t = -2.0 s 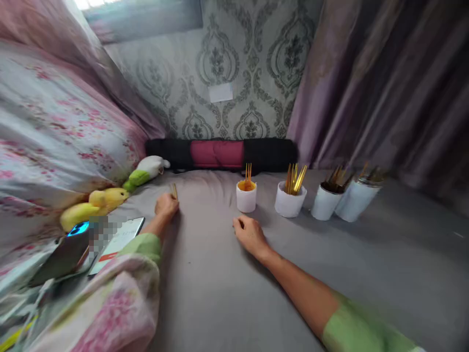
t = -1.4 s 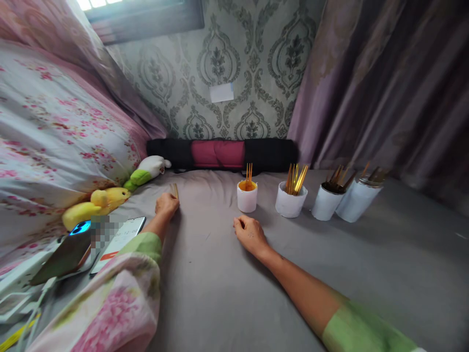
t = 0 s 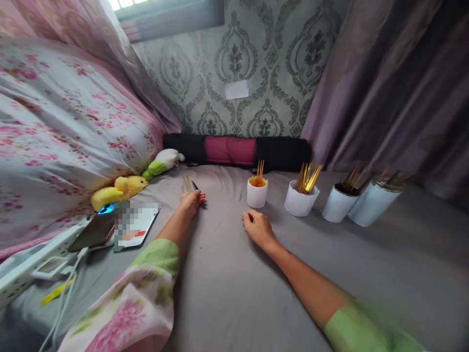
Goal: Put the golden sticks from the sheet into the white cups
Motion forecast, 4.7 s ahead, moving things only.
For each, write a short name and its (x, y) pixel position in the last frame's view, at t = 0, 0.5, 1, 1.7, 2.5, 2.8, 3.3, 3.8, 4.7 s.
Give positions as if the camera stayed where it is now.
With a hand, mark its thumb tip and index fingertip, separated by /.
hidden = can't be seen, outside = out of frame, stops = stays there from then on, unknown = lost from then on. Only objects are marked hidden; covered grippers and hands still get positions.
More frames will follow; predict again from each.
golden stick: (196, 188) (201, 193) (212, 199) (225, 209) (232, 207) (235, 206) (240, 208) (245, 215) (244, 213)
left hand: (201, 192)/(202, 191) (208, 199)/(208, 195) (221, 209)/(221, 204) (235, 224)/(236, 218) (241, 231)/(244, 225) (242, 234)/(245, 226) (244, 236)/(249, 229) (246, 241)/(253, 233) (248, 238)/(253, 236)

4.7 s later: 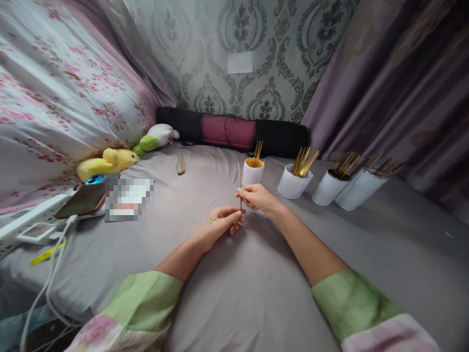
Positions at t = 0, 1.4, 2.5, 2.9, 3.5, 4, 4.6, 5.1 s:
golden stick: (240, 190) (242, 186) (247, 187) (250, 193) (255, 193) (252, 191) (250, 188) (264, 166)
left hand: (242, 212)/(247, 212) (236, 216)/(242, 208) (238, 218)/(242, 205) (240, 220)/(244, 208) (241, 221)/(244, 210) (239, 220)/(242, 210) (237, 215)/(238, 208) (231, 207)/(235, 205)
right hand: (237, 189)/(237, 198) (238, 195)/(236, 198) (245, 191)/(242, 194) (254, 177)/(252, 182) (270, 164)/(266, 169) (270, 158)/(268, 164) (265, 156)/(265, 162) (283, 134)/(282, 141)

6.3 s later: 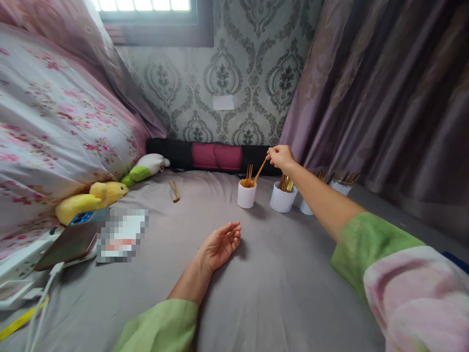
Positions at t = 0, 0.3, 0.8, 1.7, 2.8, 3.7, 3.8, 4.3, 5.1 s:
golden stick: (260, 170) (258, 171) (254, 174) (252, 178) (248, 179) (249, 179) (249, 178) (248, 176) hidden
right hand: (269, 149)/(267, 154) (263, 154)/(260, 159) (257, 160)/(255, 164) (255, 166)/(253, 170) (249, 171)/(247, 175) (250, 172)/(248, 177) (250, 172)/(249, 177) (254, 172)/(252, 175) (259, 171)/(255, 175)

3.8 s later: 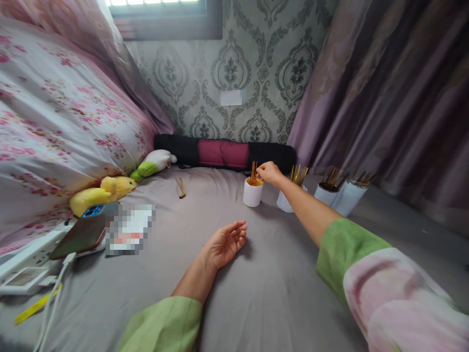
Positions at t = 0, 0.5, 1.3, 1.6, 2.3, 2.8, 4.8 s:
left hand: (239, 224)/(244, 223) (240, 224)/(244, 223) (239, 224)/(244, 223) (239, 224)/(244, 223) (239, 224)/(243, 223) (237, 220)/(239, 219) (182, 192)/(181, 191)
right hand: (258, 170)/(256, 175) (261, 170)/(259, 173) (267, 169)/(263, 174) (260, 182)/(256, 187) (247, 204)/(244, 213) (248, 207)/(244, 214) (251, 207)/(246, 215)

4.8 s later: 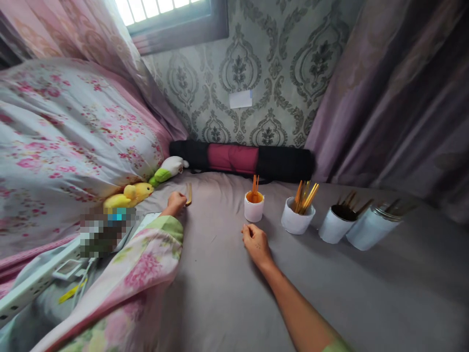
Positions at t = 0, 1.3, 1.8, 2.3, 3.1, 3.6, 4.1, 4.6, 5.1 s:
golden stick: (188, 195) (188, 195) (188, 195) (189, 193) (189, 192) (191, 192) (192, 191) (197, 194) (205, 197)

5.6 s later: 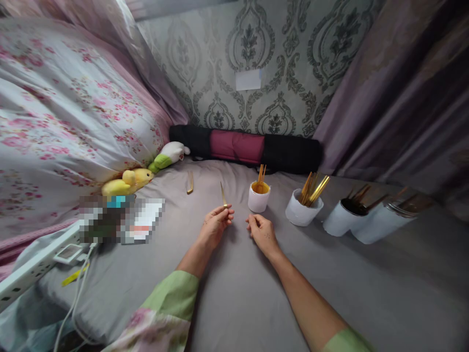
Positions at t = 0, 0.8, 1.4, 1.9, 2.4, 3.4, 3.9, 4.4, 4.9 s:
golden stick: (224, 196) (236, 205) (242, 200) (248, 202) (255, 207) (255, 209) stops
left hand: (230, 210)/(231, 206) (241, 230)/(244, 222) (243, 231)/(247, 223) (242, 235)/(249, 225) (243, 238)/(253, 228) (250, 238)/(253, 234) (248, 237)/(253, 233) (246, 241)/(251, 231) (249, 242)/(251, 231)
right hand: (251, 216)/(246, 222) (252, 216)/(245, 221) (254, 213)/(247, 219) stops

